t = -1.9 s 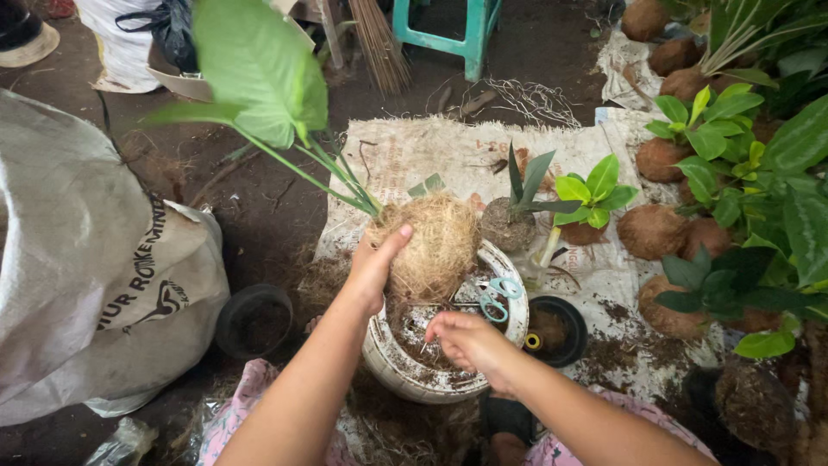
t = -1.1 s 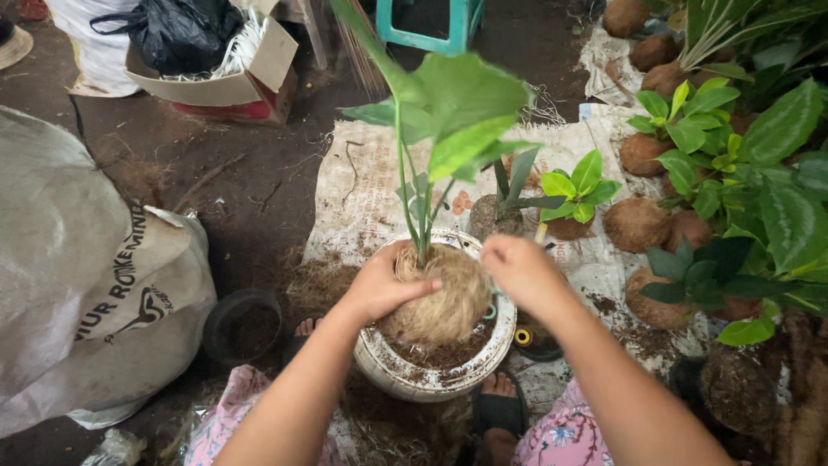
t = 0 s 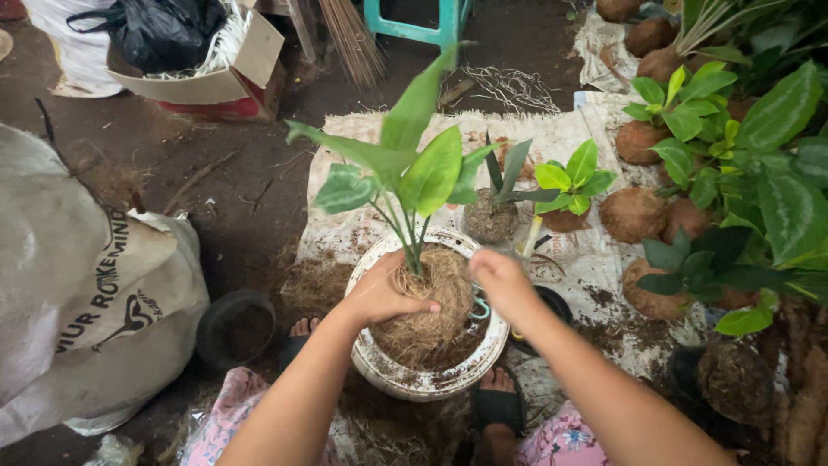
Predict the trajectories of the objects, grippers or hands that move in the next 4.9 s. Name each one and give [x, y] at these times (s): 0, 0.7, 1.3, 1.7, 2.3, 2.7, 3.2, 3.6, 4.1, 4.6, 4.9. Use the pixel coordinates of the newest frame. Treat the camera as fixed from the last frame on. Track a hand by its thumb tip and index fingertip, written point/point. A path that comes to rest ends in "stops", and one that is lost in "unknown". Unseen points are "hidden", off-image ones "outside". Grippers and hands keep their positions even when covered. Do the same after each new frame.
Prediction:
leafy plant with coconut-fibre root ball: [427, 300] [434, 279] [428, 303] [418, 260] [435, 308] [426, 295] [429, 304] [426, 305] [421, 265] [432, 313] [424, 298]
left hand: [434, 313]/[423, 256] [405, 273]/[409, 240] [431, 319]/[424, 256] [421, 266]/[389, 229] [410, 315]/[428, 252] [445, 295]/[400, 235] [438, 318]/[391, 246] [436, 317]/[424, 247] [401, 237]/[394, 237] [425, 310]/[434, 259] [436, 283]/[397, 242]
right hand: [474, 268]/[471, 276] [426, 326]/[427, 314] [474, 255]/[475, 258] [422, 342]/[426, 354] [481, 256]/[477, 257] [463, 276]/[464, 288] [457, 278]/[458, 277] [457, 281]/[456, 281] [418, 351]/[420, 362] [473, 266]/[472, 267] [459, 277]/[459, 284]

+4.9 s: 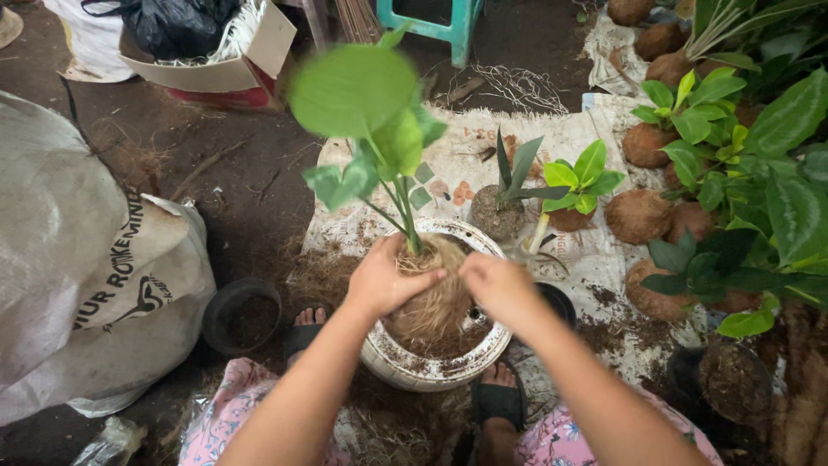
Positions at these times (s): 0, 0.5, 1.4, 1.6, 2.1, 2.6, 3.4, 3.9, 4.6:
leafy plant with coconut-fibre root ball: [430, 291] [431, 287] [432, 269] [435, 293] [437, 298] [437, 289] [424, 255] [438, 308] [416, 243]
left hand: [442, 277]/[404, 236] [440, 283]/[395, 243] [410, 240]/[411, 238] [417, 271]/[424, 246] [441, 288]/[429, 252] [448, 297]/[410, 251] [400, 227]/[396, 234] [431, 288]/[437, 262] [381, 213]/[401, 213]
right hand: [465, 271]/[464, 278] [456, 270]/[460, 272] [432, 327]/[434, 331] [466, 276]/[453, 272] [486, 262]/[485, 268] [468, 263]/[470, 264] [435, 326]/[438, 340] [482, 260]/[481, 263] [427, 321]/[428, 329]

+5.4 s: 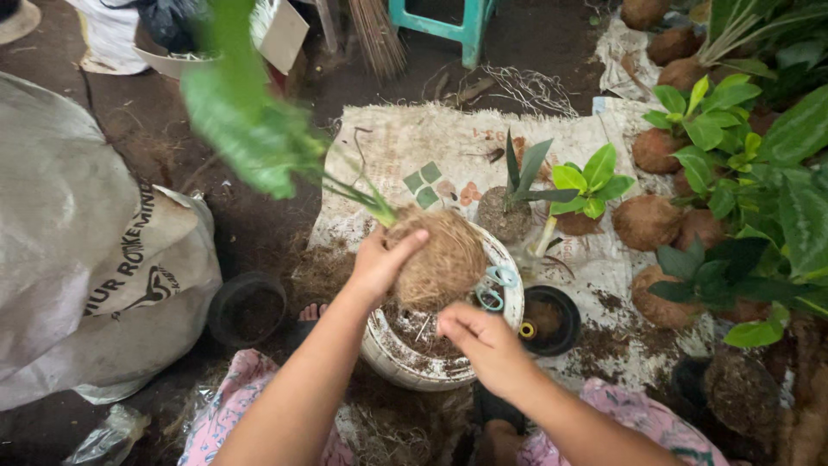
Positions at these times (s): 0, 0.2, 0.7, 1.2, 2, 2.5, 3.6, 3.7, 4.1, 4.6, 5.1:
leafy plant with coconut-fibre root ball: [436, 259] [436, 253] [456, 316] [464, 285] [436, 327] [430, 312] [470, 305] [468, 299] [471, 279] [455, 279] [464, 283]
left hand: [425, 234]/[405, 222] [411, 233]/[408, 217] [448, 322]/[458, 269] [408, 250]/[420, 242] [376, 284]/[404, 273] [330, 292]/[382, 272] [409, 271]/[436, 263] [409, 271]/[442, 258] [400, 243]/[442, 237] [400, 247]/[438, 243] [411, 247]/[443, 250]
right hand: [444, 327]/[439, 335] [445, 321]/[441, 310] [490, 246]/[467, 249] [516, 255]/[483, 253] [501, 263]/[464, 244] [497, 280]/[465, 269] [531, 255]/[498, 249] [531, 245]/[496, 242] [554, 238]/[510, 223] [551, 235]/[510, 212] [517, 244]/[482, 243]

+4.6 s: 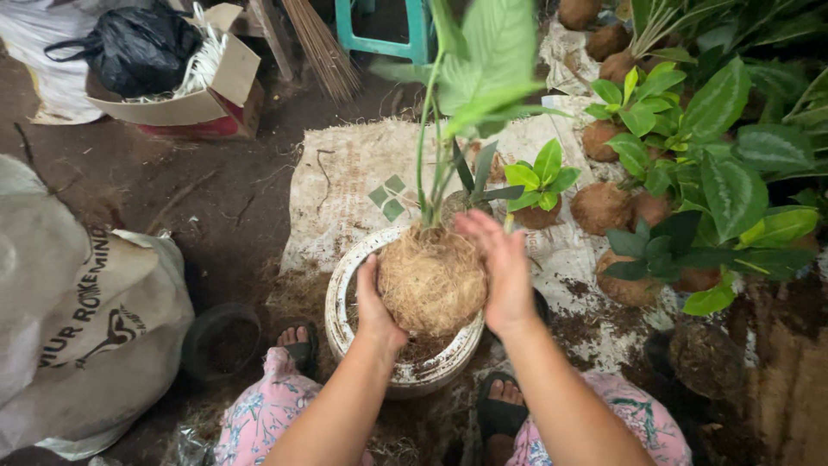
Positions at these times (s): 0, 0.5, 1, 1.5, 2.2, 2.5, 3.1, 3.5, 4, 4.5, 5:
leafy plant with coconut-fibre root ball: [431, 280] [440, 283] [450, 292] [443, 301] [446, 298] [441, 299] [440, 293] [427, 282] [428, 289] [435, 279] [436, 277]
left hand: [372, 255]/[411, 246] [384, 253]/[417, 253] [394, 248]/[417, 240] [374, 247]/[413, 241] [390, 253]/[432, 259] [392, 258]/[430, 261] [376, 260]/[418, 258] [365, 246]/[406, 238] [362, 278]/[411, 263] [363, 258]/[410, 239] [364, 254]/[392, 250]
right hand: [513, 227]/[474, 210] [485, 239]/[454, 242] [495, 242]/[458, 245] [487, 248]/[452, 254] [498, 229]/[459, 237] [502, 253]/[471, 237] [503, 235]/[461, 238] [513, 237]/[459, 227] [505, 246]/[467, 227] [489, 243]/[452, 238] [494, 240]/[457, 244]

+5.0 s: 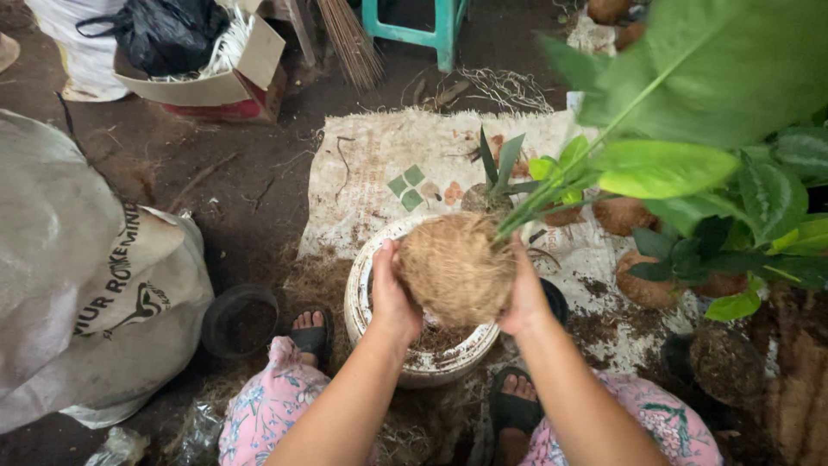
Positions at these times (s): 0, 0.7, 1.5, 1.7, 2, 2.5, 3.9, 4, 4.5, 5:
leafy plant with coconut-fibre root ball: [455, 268] [455, 285] [432, 285] [430, 279] [437, 289] [437, 277] [417, 253] [413, 246] [410, 246] [428, 271]
left hand: [385, 243]/[413, 240] [405, 249]/[436, 258] [385, 261]/[408, 261] [374, 246]/[403, 248] [386, 258]/[413, 259] [349, 242]/[389, 222] [353, 233]/[395, 225] [348, 229]/[389, 222] [342, 231]/[389, 222] [363, 242]/[411, 244]
right hand: [515, 233]/[477, 236] [495, 231]/[473, 244] [476, 245]/[454, 243] [486, 229]/[467, 234] [492, 234]/[452, 238] [499, 232]/[459, 235] [474, 296]/[429, 318] [464, 310]/[437, 345] [487, 331]/[480, 347] [564, 269]/[547, 282]

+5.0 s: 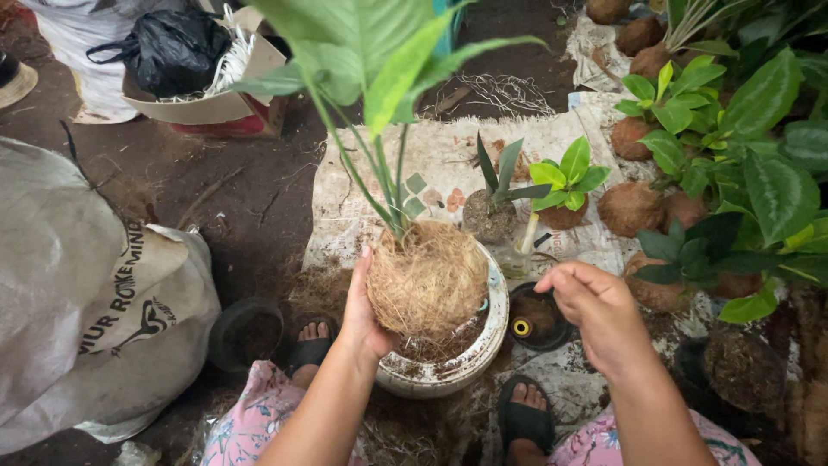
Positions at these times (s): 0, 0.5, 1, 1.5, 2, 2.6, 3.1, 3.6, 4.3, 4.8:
leafy plant with coconut-fibre root ball: [427, 278] [451, 326] [454, 321] [456, 308] [469, 319] [444, 277] [432, 257] [385, 247] [378, 240] [355, 234]
left hand: [362, 251]/[411, 251] [409, 272]/[443, 287] [411, 270]/[443, 285] [408, 284]/[446, 288] [421, 285]/[446, 287] [419, 282]/[411, 258] [400, 269]/[400, 243] [377, 261]/[333, 245] [311, 253]/[356, 234] [285, 254]/[333, 227]
right hand: [561, 274]/[545, 287] [514, 284]/[508, 295] [509, 259]/[501, 273] [476, 292]/[478, 303] [507, 302]/[515, 313] [446, 326]/[443, 325] [438, 371]/[435, 385] [433, 426]/[424, 421] [476, 345]/[461, 302] [717, 272]/[705, 263]

